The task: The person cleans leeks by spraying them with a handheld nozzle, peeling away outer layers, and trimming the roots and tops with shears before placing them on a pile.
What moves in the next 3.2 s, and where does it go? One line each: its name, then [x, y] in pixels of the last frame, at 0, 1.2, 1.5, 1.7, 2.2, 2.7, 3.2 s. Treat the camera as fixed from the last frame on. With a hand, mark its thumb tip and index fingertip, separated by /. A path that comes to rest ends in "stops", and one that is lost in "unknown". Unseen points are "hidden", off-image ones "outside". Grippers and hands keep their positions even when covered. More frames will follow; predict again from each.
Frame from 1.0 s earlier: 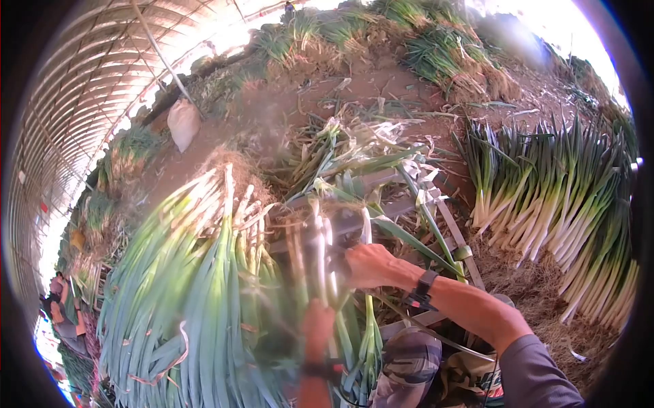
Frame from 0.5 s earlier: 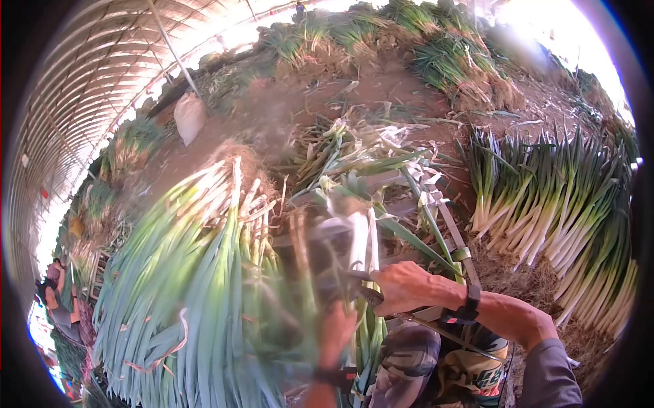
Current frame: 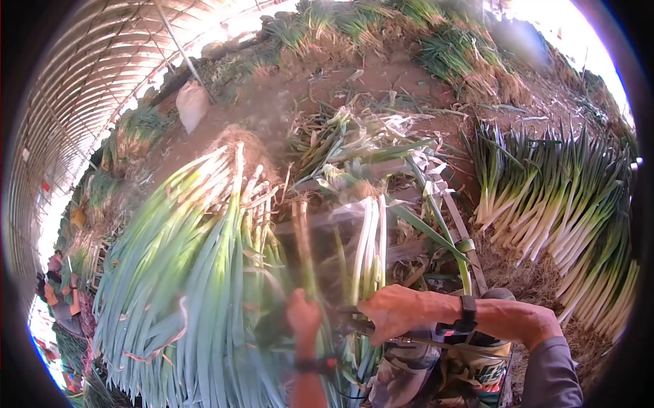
dark handheld spray nozzle: [350, 319] [319, 242] [331, 247] [353, 276] [360, 307] [352, 320] [348, 327]
long leek with green leaves: [311, 286] [309, 270] [311, 273] [313, 272] [338, 288] stops
thin brown-stemmed leek: [304, 270] [304, 270] [304, 270] [304, 270] [304, 270] [301, 281] [306, 289]
left hand: [309, 301]/[302, 293] [324, 298]/[312, 295] [322, 292]/[309, 292] [326, 289]/[315, 289] [312, 300]/[297, 290] [309, 312]/[299, 307] [314, 316]/[304, 307]
right hand: [376, 340]/[376, 318] [335, 258]/[340, 252] [346, 266]/[352, 260] [370, 298]/[368, 278] [381, 331]/[382, 304] [374, 338]/[373, 316] [370, 347]/[372, 325]

